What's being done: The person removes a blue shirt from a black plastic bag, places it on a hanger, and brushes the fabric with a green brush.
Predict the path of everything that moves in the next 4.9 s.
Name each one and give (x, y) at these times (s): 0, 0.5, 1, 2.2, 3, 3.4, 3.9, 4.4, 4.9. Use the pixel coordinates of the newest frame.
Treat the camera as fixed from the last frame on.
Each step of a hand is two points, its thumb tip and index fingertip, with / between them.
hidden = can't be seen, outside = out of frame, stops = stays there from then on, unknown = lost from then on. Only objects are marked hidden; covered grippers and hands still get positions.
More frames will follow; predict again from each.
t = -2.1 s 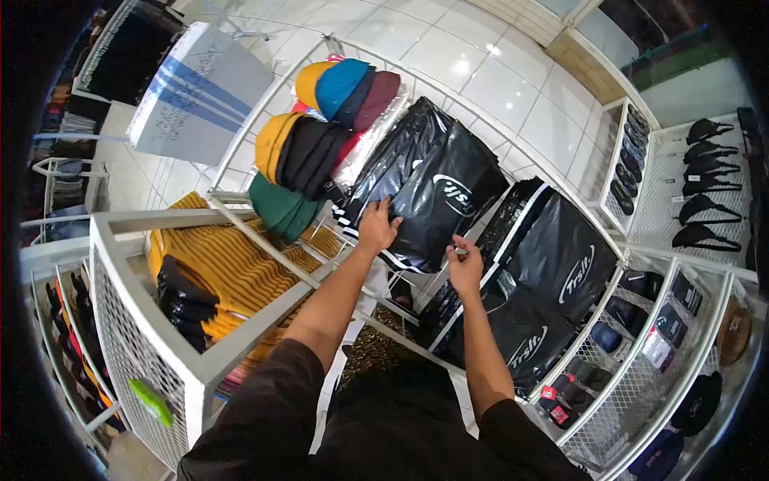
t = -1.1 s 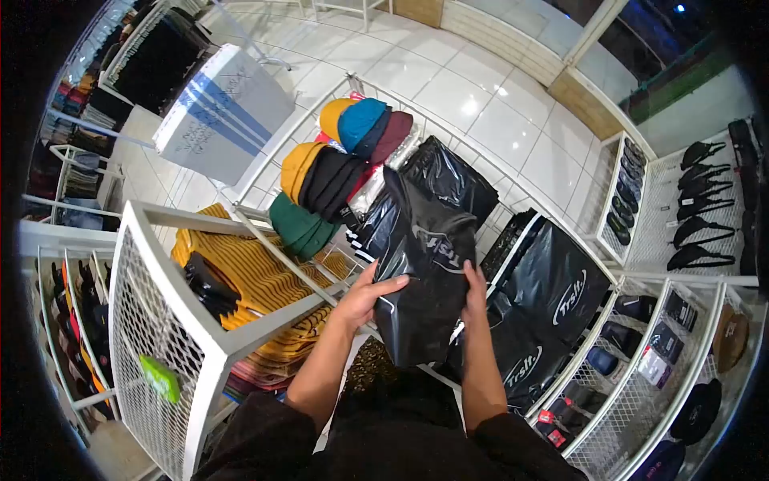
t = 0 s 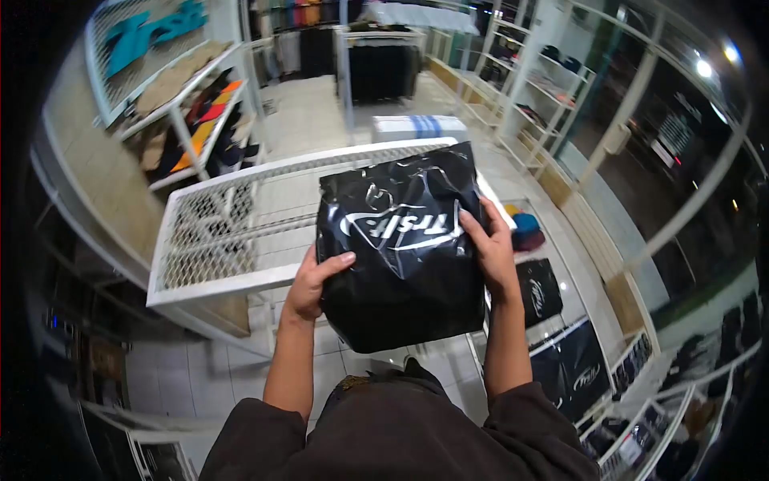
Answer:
black plastic bag with white logo: (401, 247) (251, 213) (247, 225) (236, 224) (236, 225) (245, 228) (227, 224) (168, 254) (167, 244)
blue T-shirt with white globe print: hidden hidden hidden hidden (309, 217) (351, 201) (317, 203) stops
left hand: (350, 256)/(352, 237) (211, 235)/(201, 225) (231, 262)/(220, 260) (181, 265)/(173, 262) (177, 258)/(176, 259) (175, 257)/(174, 259) (164, 256)/(166, 258) (119, 300)/(120, 300) (190, 296)/(191, 288)
right hand: (462, 214)/(465, 195) (252, 154)/(251, 130) (280, 253)/(284, 230) (320, 213)/(322, 209) (290, 219)/(301, 216) (370, 188)/(386, 186) (292, 227)/(314, 223) (201, 247)/(205, 236) (209, 209)/(232, 196)

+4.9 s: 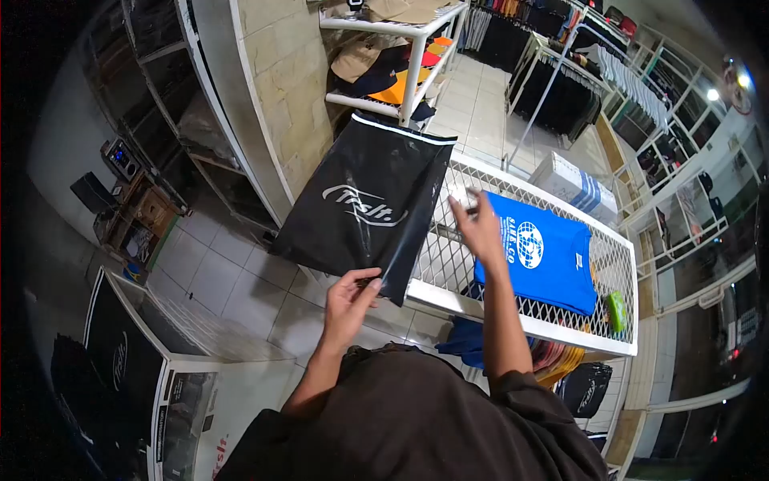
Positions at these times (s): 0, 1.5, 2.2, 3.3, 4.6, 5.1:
black plastic bag with white logo: (370, 202) (381, 224) (378, 265) (262, 356) (119, 361) (111, 373)
left hand: (377, 283)/(378, 272) (305, 277)/(293, 259) (325, 279)/(325, 269) (192, 378)/(201, 364) (128, 418)/(114, 415) (131, 429)/(127, 429)
right hand: (450, 198)/(468, 192) (445, 253)/(472, 229) (440, 247)/(460, 222) (287, 277)/(285, 276) (117, 301)/(120, 287) (117, 332)/(116, 306)

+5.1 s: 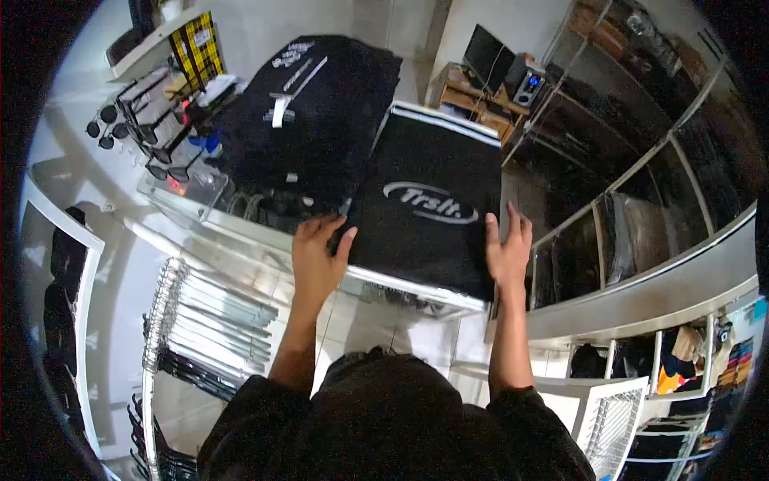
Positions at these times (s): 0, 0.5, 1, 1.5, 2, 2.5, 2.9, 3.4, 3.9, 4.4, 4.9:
left hand: (352, 232)/(343, 218) (351, 255)/(346, 238) (347, 267)/(344, 247) (344, 269)/(343, 255) (340, 263)/(339, 254) (338, 263)/(337, 253) (415, 312)/(413, 312) outside/(518, 480) outside outside outside
right hand: (491, 217)/(511, 205) (463, 284)/(489, 258) (475, 295)/(490, 277) (468, 299)/(488, 278) (482, 292)/(492, 276) (485, 297)/(497, 280) (522, 351)/(539, 339) outside outside outside outside

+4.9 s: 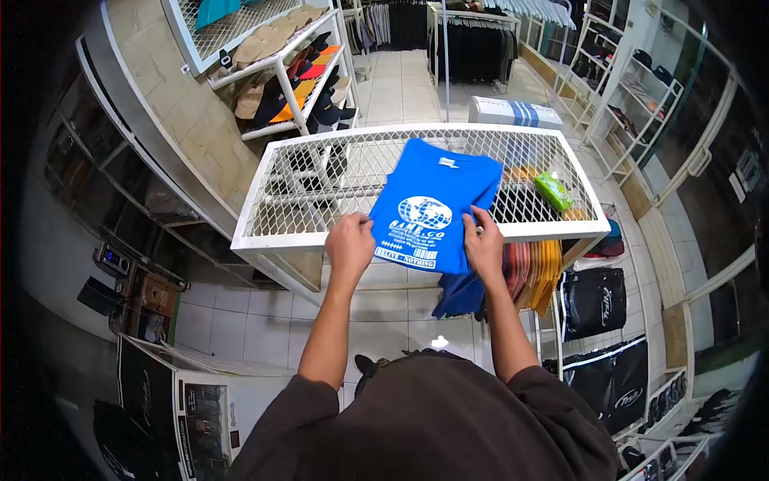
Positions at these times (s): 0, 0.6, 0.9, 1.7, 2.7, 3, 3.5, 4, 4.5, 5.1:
blue T-shirt with white globe print: (433, 207) (407, 208) (403, 208) (403, 150) (396, 157) (395, 143) (397, 180) (398, 219) (396, 203) (400, 198)
left hand: (369, 223)/(366, 222) (363, 212)/(350, 199) (366, 189)/(345, 176) (352, 108)/(357, 111) (357, 175)/(343, 163) (352, 143)/(344, 146) (359, 188)/(342, 172) (355, 210)/(341, 194) (355, 244)/(345, 223) (441, 146)/(429, 144)
right hand: (466, 216)/(472, 209) (444, 193)/(456, 187) (435, 174)/(446, 169) (433, 98)/(436, 106) (440, 165)/(455, 162) (434, 136)/(442, 143) (437, 181)/(458, 172) (434, 220)/(461, 203) (440, 254)/(468, 229) (437, 248)/(464, 235)

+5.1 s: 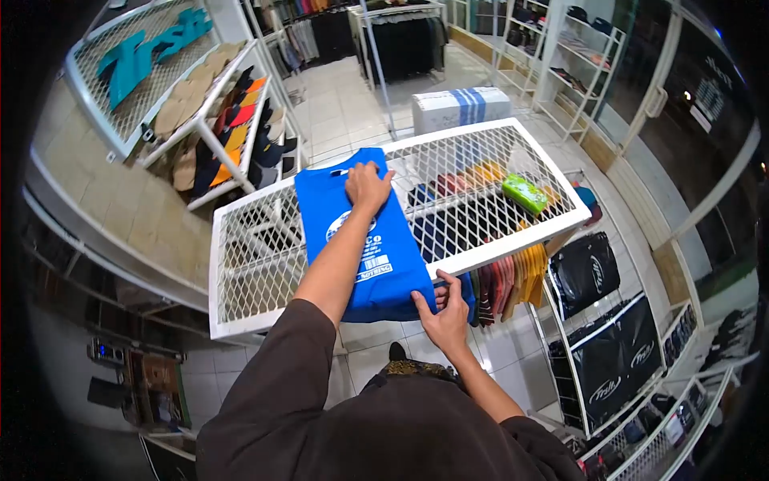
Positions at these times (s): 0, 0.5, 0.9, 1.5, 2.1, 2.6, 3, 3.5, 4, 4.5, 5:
blue T-shirt with white globe print: (363, 240) (356, 246) (345, 236) (383, 223) (372, 238) (373, 259) (378, 253) (359, 252) (363, 239) (397, 232) (388, 230)
left hand: (392, 173)/(379, 172) (357, 157)/(358, 162) (311, 179)/(321, 176) (321, 180)/(317, 184) (333, 315)/(328, 329) (299, 323)/(313, 331) (324, 337)/(329, 339) (334, 332)/(324, 326) (338, 328)/(332, 317) (335, 215)/(337, 208) (313, 170)/(312, 180)
right hand: (416, 294)/(440, 271) (397, 294)/(410, 289) (358, 180)/(365, 176) (433, 113)/(443, 113) (424, 254)/(436, 260) (459, 224)/(441, 223) (478, 236)/(490, 228) (311, 222)/(323, 214) (293, 195)/(304, 191) (411, 171)/(420, 169) (409, 171)/(418, 168)

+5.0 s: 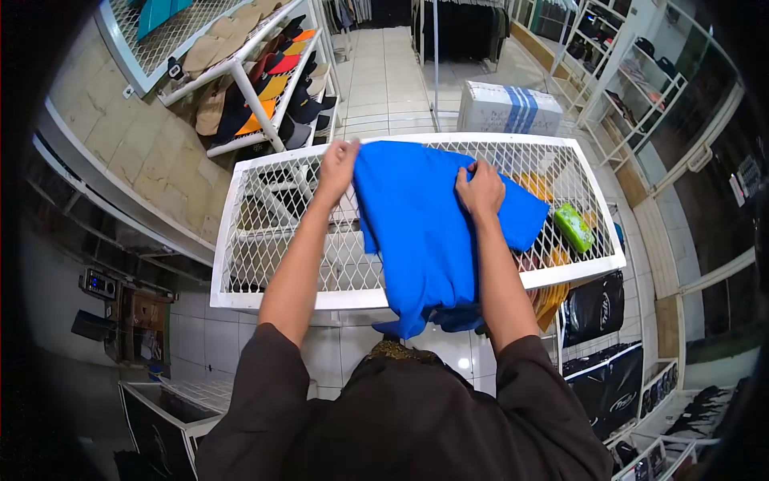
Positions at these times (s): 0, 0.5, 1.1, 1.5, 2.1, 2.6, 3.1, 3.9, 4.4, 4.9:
blue T-shirt with white globe print: (427, 228) (388, 245) (390, 260) (395, 286) (384, 286) (389, 199) (394, 219) (391, 219) (399, 251) (380, 255)
left hand: (359, 144)/(354, 155) (282, 181)/(272, 181) (334, 320)/(338, 305) (294, 336)/(304, 321) (274, 289)/(277, 272) (262, 106)/(272, 102) (311, 171)/(309, 168) (277, 276)/(271, 251) (288, 324)/(293, 317) (356, 402)/(354, 393)
right hand: (463, 170)/(473, 169) (462, 171)/(473, 171) (496, 294)/(505, 292) (521, 302)/(511, 294) (508, 255)/(500, 244) (513, 87)/(506, 86) (471, 150)/(486, 138) (510, 252)/(516, 224) (518, 297)/(537, 266) (469, 362)/(480, 335)

